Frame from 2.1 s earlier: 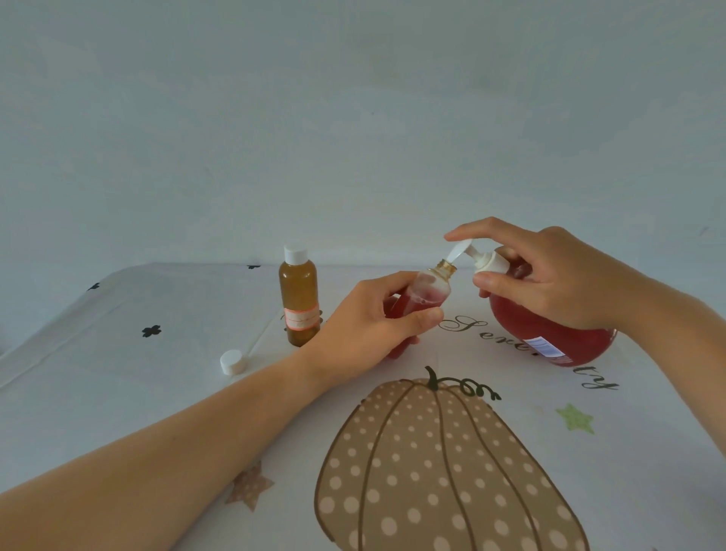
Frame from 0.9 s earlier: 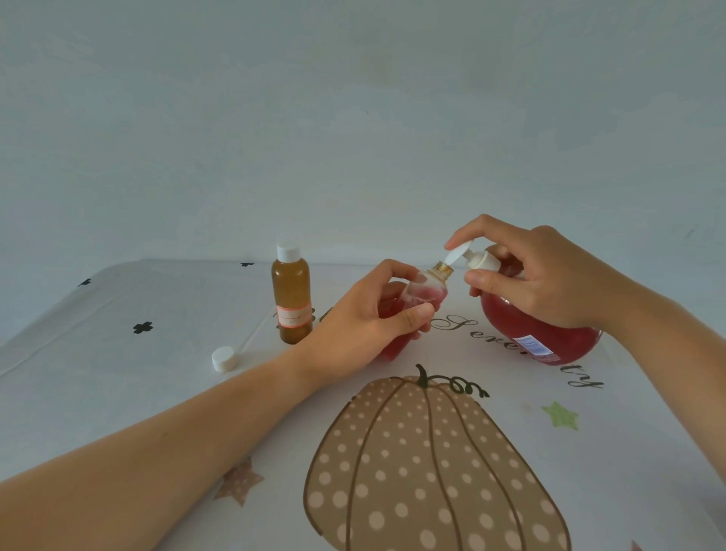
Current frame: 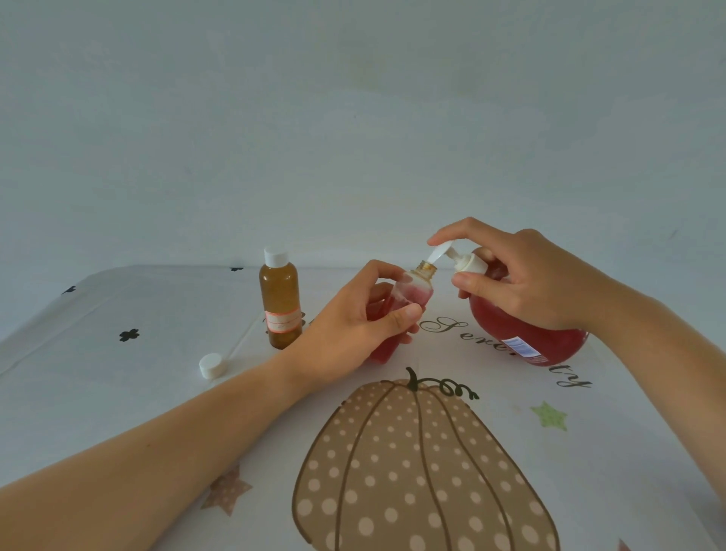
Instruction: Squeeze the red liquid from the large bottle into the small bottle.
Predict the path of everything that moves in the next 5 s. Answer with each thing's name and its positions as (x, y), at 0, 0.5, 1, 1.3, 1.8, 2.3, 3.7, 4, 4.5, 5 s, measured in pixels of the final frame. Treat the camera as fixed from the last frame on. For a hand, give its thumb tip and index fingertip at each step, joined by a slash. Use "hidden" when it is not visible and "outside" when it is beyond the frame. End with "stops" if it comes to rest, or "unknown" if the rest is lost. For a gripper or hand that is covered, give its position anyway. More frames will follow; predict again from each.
left hand: (415, 307)/(408, 286) (417, 308)/(408, 285) (417, 307)/(409, 284) (426, 307)/(414, 282) (425, 305)/(413, 280) (425, 305)/(413, 281) (416, 292)/(424, 287) (428, 318)/(423, 285) (407, 297)/(426, 291) (415, 301)/(418, 286)
right hand: (452, 275)/(427, 244) (452, 277)/(426, 240) (455, 275)/(428, 239) (456, 273)/(432, 236) (454, 273)/(431, 238) (456, 272)/(433, 241) (456, 270)/(431, 234) (458, 271)/(444, 251) (458, 271)/(432, 238) (454, 272)/(431, 237)

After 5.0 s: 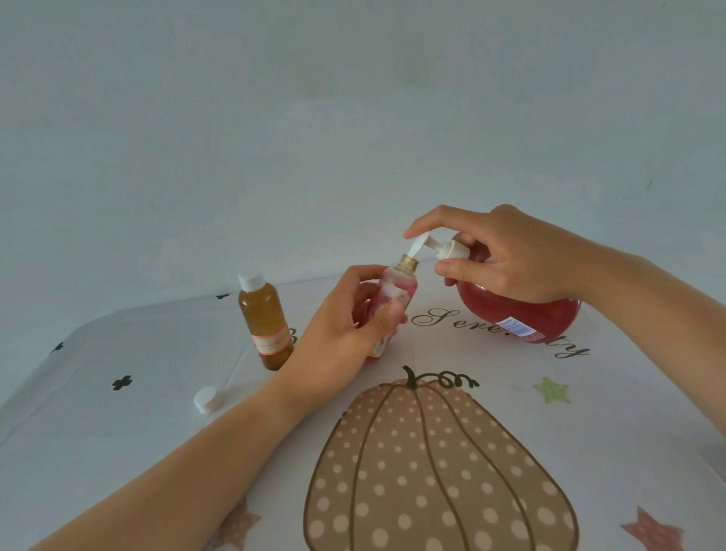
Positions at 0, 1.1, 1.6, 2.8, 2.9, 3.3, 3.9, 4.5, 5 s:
large pump bottle of red liquid: (517, 300) (517, 300) (516, 298) (513, 300) (512, 301) (511, 303) (505, 300) (496, 300) (495, 300)
left hand: (398, 299)/(400, 283) (393, 299)/(393, 282) (380, 287)/(406, 286) (394, 297)/(406, 284) (392, 295)/(405, 282) (389, 293)/(399, 280) (399, 291)/(394, 271) (400, 285)/(390, 263) (405, 291)/(395, 268)
right hand: (432, 263)/(403, 232) (435, 264)/(409, 241) (436, 262)/(404, 233) (434, 263)/(415, 244) (432, 261)/(410, 239) (434, 269)/(398, 222) (431, 261)/(392, 217) (425, 258)/(396, 219) (422, 259)/(403, 236)

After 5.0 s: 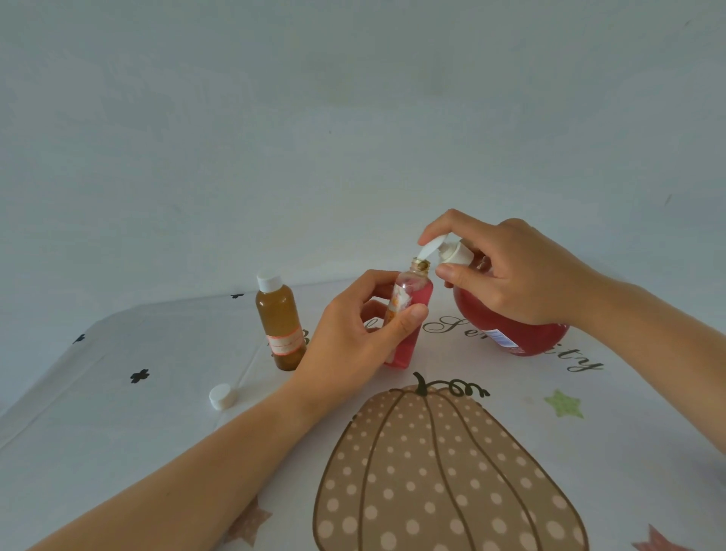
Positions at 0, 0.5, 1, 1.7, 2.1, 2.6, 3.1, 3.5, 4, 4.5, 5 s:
right hand: (437, 267)/(419, 244) (439, 267)/(411, 230) (437, 268)/(408, 227) (439, 266)/(408, 226) (438, 268)/(410, 232) (435, 270)/(415, 243) (433, 269)/(414, 242) (434, 268)/(414, 243) (434, 266)/(415, 240) stops

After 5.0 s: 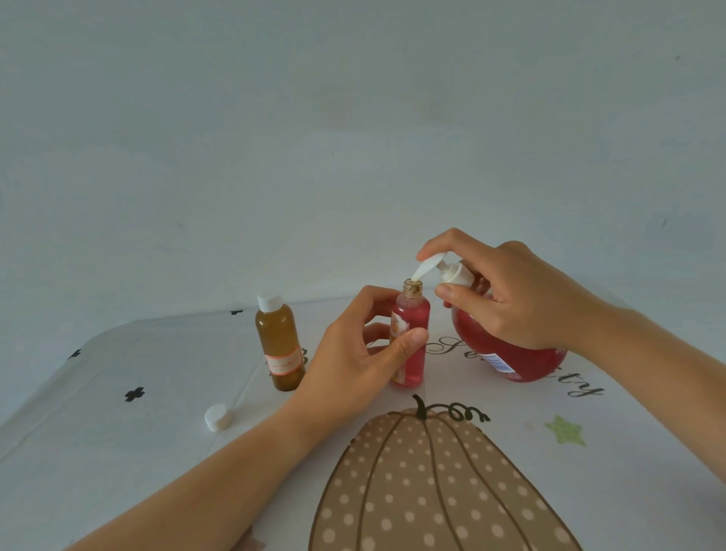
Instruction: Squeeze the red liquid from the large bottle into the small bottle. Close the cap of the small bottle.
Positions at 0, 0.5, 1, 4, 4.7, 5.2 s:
large pump bottle of red liquid: (507, 335) (507, 333) (507, 333) (478, 324) stops
small clear bottle of red liquid: (410, 336) (410, 337) (409, 336) (378, 319) (372, 318) (367, 312)
white cap of the small clear bottle: (218, 417) (218, 417) (218, 417) (374, 269) (372, 267) (370, 258)
left hand: (423, 325)/(412, 299) (423, 324)/(411, 301) (424, 324)/(410, 299) (393, 311)/(387, 286) (377, 302)/(381, 284) (385, 299)/(380, 277)
right hand: (437, 289)/(418, 259) (439, 285)/(420, 254) (439, 284)/(419, 253) (386, 271)/(363, 246) (364, 274)/(387, 269) (363, 261)/(373, 256)

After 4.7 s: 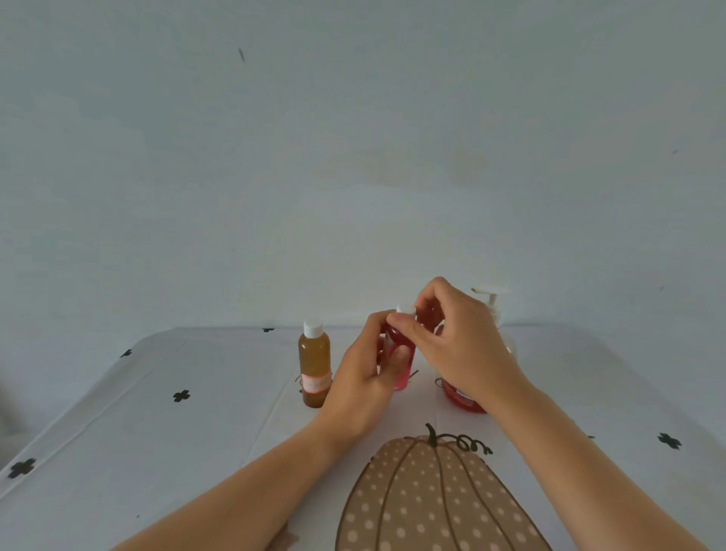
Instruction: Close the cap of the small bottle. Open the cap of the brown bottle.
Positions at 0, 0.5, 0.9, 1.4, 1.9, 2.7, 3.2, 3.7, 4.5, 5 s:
large pump bottle of red liquid: (471, 377) (471, 377) (471, 377) (471, 377) (471, 377) (471, 377) (471, 377) (471, 377) (471, 377) (503, 358)
small clear bottle of red liquid: (400, 353) (398, 350) (398, 350) (400, 352) (400, 353) (319, 266) (244, 334) stops
white cap of the small clear bottle: (405, 311) (405, 305) (403, 306) (405, 307) (405, 306) (318, 208) (238, 299) stops
small brown bottle: (315, 368) (315, 368) (315, 368) (315, 368) (315, 368) (315, 368) (305, 380) (371, 358) (376, 321) (432, 287)
white cap of the brown bottle: (313, 329) (313, 329) (313, 329) (313, 329) (313, 329) (309, 332) (307, 334) (337, 319) (316, 352) (304, 371)
left hand: (403, 339)/(408, 324) (412, 338)/(408, 318) (412, 339)/(405, 316) (415, 340)/(407, 318) (414, 341)/(405, 317) (341, 248)/(317, 230) (248, 329)/(234, 312) (327, 309)/(332, 328) (311, 356)/(295, 342) (473, 349)/(471, 367)
right hand: (395, 315)/(415, 311) (397, 305)/(404, 300) (398, 307)/(399, 304) (399, 305)/(401, 305) (399, 306)/(390, 303) (412, 300)/(391, 280) (301, 383)/(304, 354) (363, 341)/(349, 346) (370, 329)/(369, 306) (433, 297)/(440, 252)

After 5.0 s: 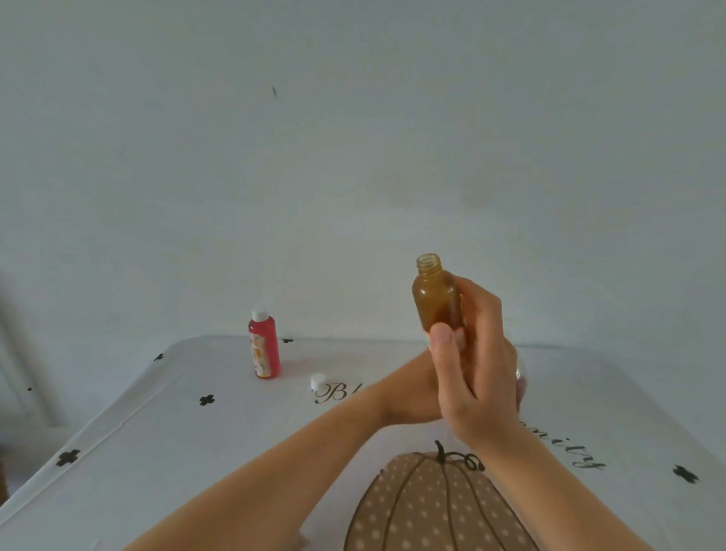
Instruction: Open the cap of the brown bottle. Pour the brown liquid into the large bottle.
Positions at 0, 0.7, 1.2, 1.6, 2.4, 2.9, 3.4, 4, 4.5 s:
large pump bottle of red liquid: (499, 383) (409, 364) (407, 364) (407, 367) (406, 369) (406, 366) (390, 361) stops
small brown bottle: (439, 312) (451, 328) (449, 317) (462, 324) (458, 324) (462, 322) (470, 323) stops
left hand: (480, 370)/(478, 387) (425, 320)/(395, 279) (414, 291)/(424, 286) (428, 329)/(418, 284) (428, 327)/(415, 282) (431, 331)/(413, 287) (428, 333)/(424, 279) (419, 327)/(425, 293) (425, 328)/(431, 285)
right hand: (441, 321)/(448, 279) (442, 321)/(452, 313) (439, 328)/(445, 312) (450, 337)/(454, 311) (447, 334)/(452, 307) (450, 333)/(454, 301) (459, 334)/(462, 307) (455, 339)/(461, 318) (457, 336)/(462, 318)

